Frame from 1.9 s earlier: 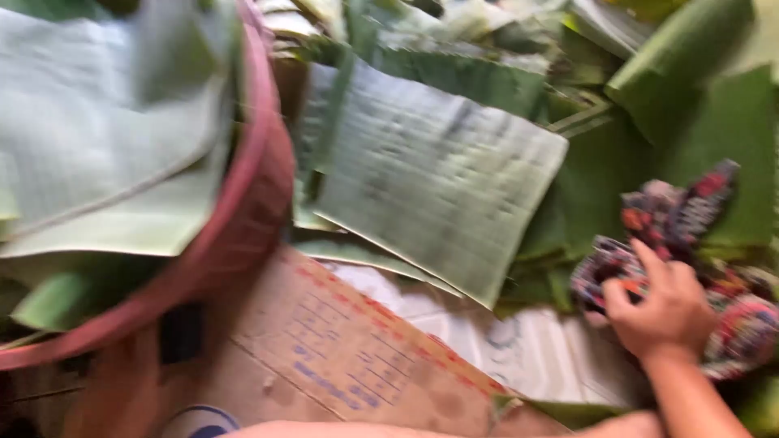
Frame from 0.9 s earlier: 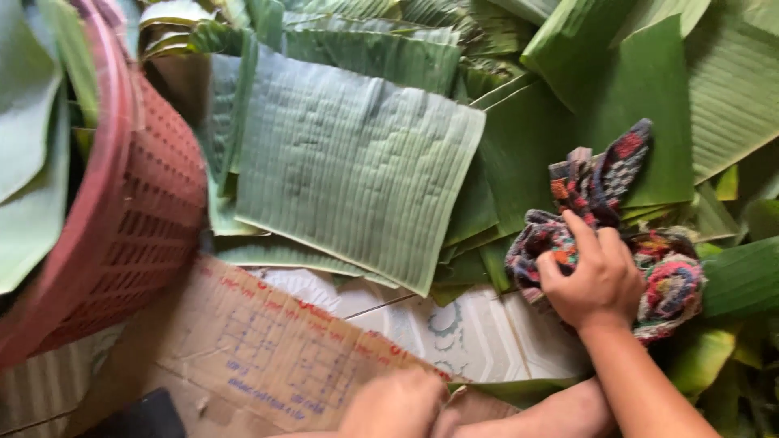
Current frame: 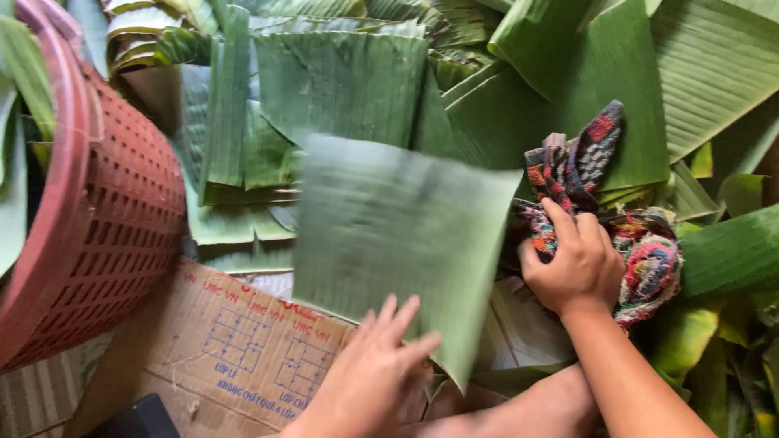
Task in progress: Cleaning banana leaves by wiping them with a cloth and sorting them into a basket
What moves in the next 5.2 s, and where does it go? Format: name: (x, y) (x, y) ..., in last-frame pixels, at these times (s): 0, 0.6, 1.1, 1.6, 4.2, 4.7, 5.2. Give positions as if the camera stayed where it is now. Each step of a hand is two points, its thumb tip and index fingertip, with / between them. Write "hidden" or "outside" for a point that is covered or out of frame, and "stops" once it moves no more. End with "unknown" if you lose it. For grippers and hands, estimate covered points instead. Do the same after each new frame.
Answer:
multicolored patterned cloth: (590, 219) (596, 213) (605, 224) (442, 261) hidden hidden (593, 214)
pale square banana leaf piece: (399, 253) (432, 242) (439, 249) (430, 252) (84, 140) outside outside
left hand: (422, 377)/(437, 339) (319, 285)/(314, 275) (330, 303)/(349, 301) (361, 321)/(346, 348) outside outside (375, 242)/(367, 193)
right hand: (532, 244)/(547, 201) (534, 239)/(553, 225) (552, 258)/(557, 217) (404, 289)/(409, 297) unknown

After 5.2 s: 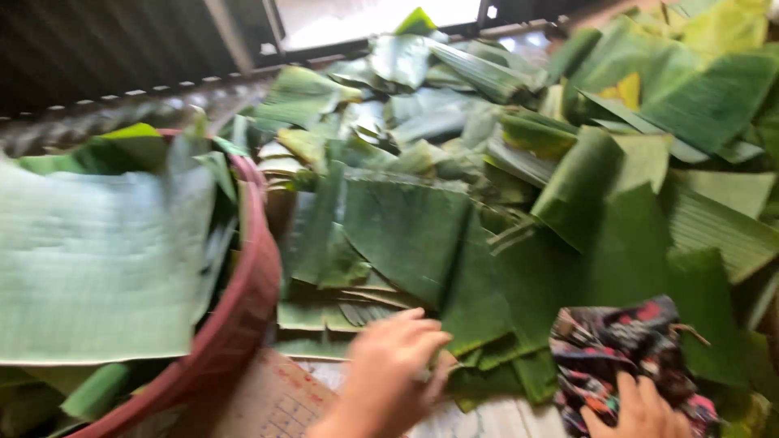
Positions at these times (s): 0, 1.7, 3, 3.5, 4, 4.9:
multicolored patterned cloth: (627, 359) (632, 366) (629, 365) (642, 369) (638, 367) (638, 365)
pale tapered banana leaf piece: hidden hidden (447, 338) (463, 328) (461, 330) (472, 328)
large folded green banana leaf: (408, 237) (413, 317) (379, 293) stops
left hand: (437, 362)/(434, 319) (330, 311)/(342, 312) (406, 386)/(407, 390) (408, 386)/(411, 393) (423, 393)/(404, 395) (447, 398)/(448, 403)
right hand: (585, 412)/(623, 377) (582, 411)/(621, 384) (587, 409)/(623, 383) (593, 412)/(625, 386) (600, 417)/(625, 386) (602, 419)/(627, 384)

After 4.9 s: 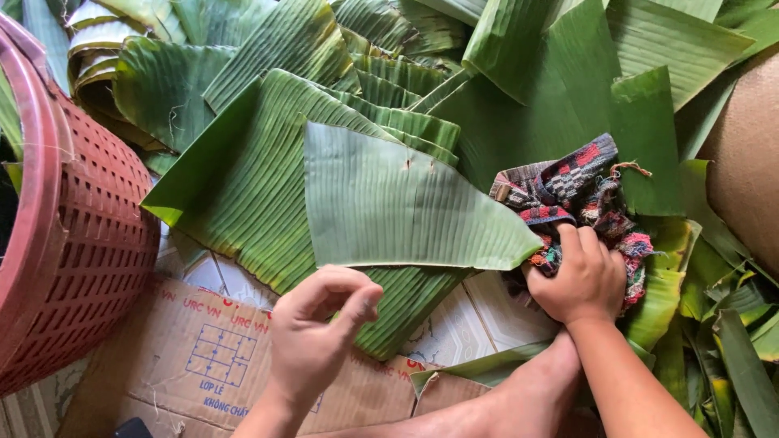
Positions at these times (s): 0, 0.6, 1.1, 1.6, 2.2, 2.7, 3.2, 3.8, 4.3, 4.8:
left hand: (370, 289)/(373, 294) (337, 255)/(338, 266) (341, 270)/(338, 258) (360, 290)/(344, 274) (356, 281)/(354, 271) (343, 266)/(344, 260) (358, 269)/(356, 273) (349, 271)/(350, 243) (347, 262)/(352, 257) (345, 263)/(348, 247)

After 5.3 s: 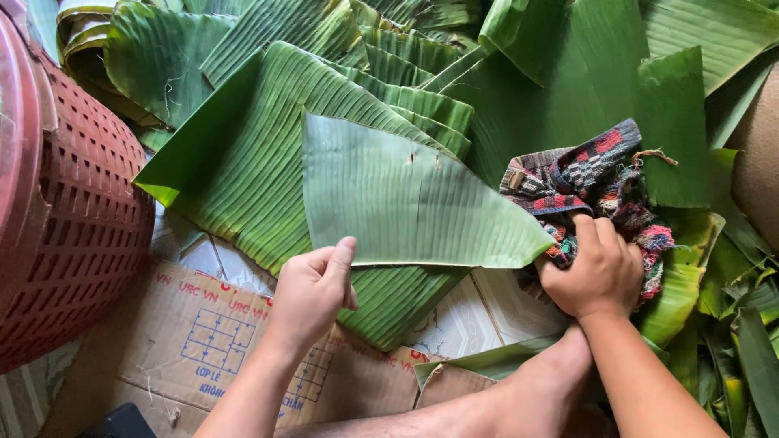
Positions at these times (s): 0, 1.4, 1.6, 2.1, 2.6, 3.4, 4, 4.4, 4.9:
left hand: (352, 242)/(347, 298) (354, 243)/(354, 270) (337, 241)/(347, 230) (342, 246)/(352, 232) (343, 234)/(340, 294) (341, 240)/(343, 229) (336, 241)/(348, 234) (328, 242)/(338, 224) (353, 243)/(352, 249)

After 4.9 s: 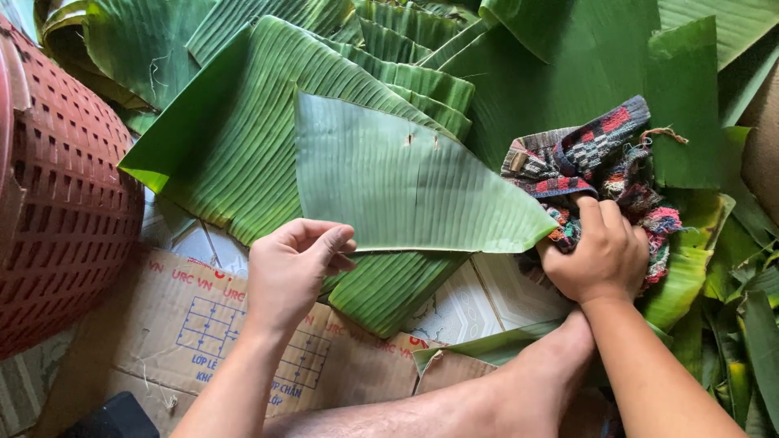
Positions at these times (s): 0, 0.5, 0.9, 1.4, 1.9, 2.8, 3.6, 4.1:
left hand: (348, 229)/(347, 235) (330, 225)/(338, 216) (341, 224)/(342, 240) (335, 224)/(340, 210) (348, 227)/(348, 237) (349, 228)/(332, 247) (325, 235)/(346, 214) (358, 235)/(360, 233)

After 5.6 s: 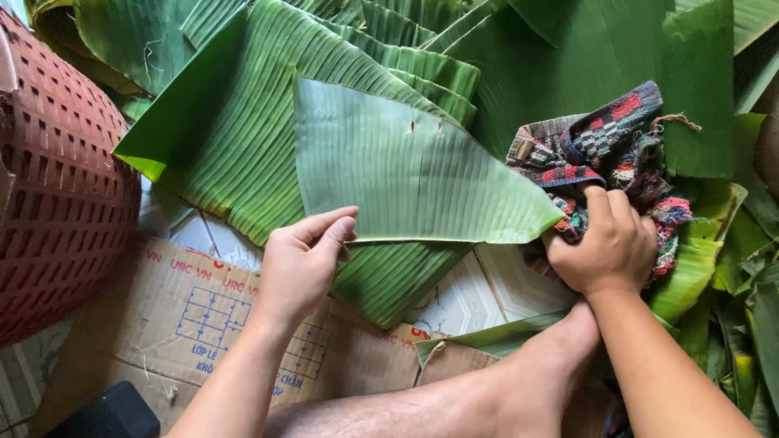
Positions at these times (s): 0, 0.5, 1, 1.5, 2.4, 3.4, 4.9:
multicolored patterned cloth: (599, 169) (601, 168) (600, 167) (600, 167) (600, 167) (601, 167) (372, 190)
pale tapered banana leaf piece: (404, 172) (404, 172) (404, 172) (404, 172) (404, 172) (459, 203) (473, 239)
left hand: (349, 222)/(359, 213) (357, 229)/(361, 218) (349, 223)/(359, 215) (354, 223)/(356, 223) (262, 199)/(275, 179) (398, 278)/(387, 251) (333, 289)/(343, 285)
right hand: (562, 239)/(587, 196) (562, 239)/(589, 196) (561, 239)/(588, 195) (560, 237)/(588, 195) (561, 238)/(589, 195) (548, 228)/(591, 200) (355, 263)/(346, 192)

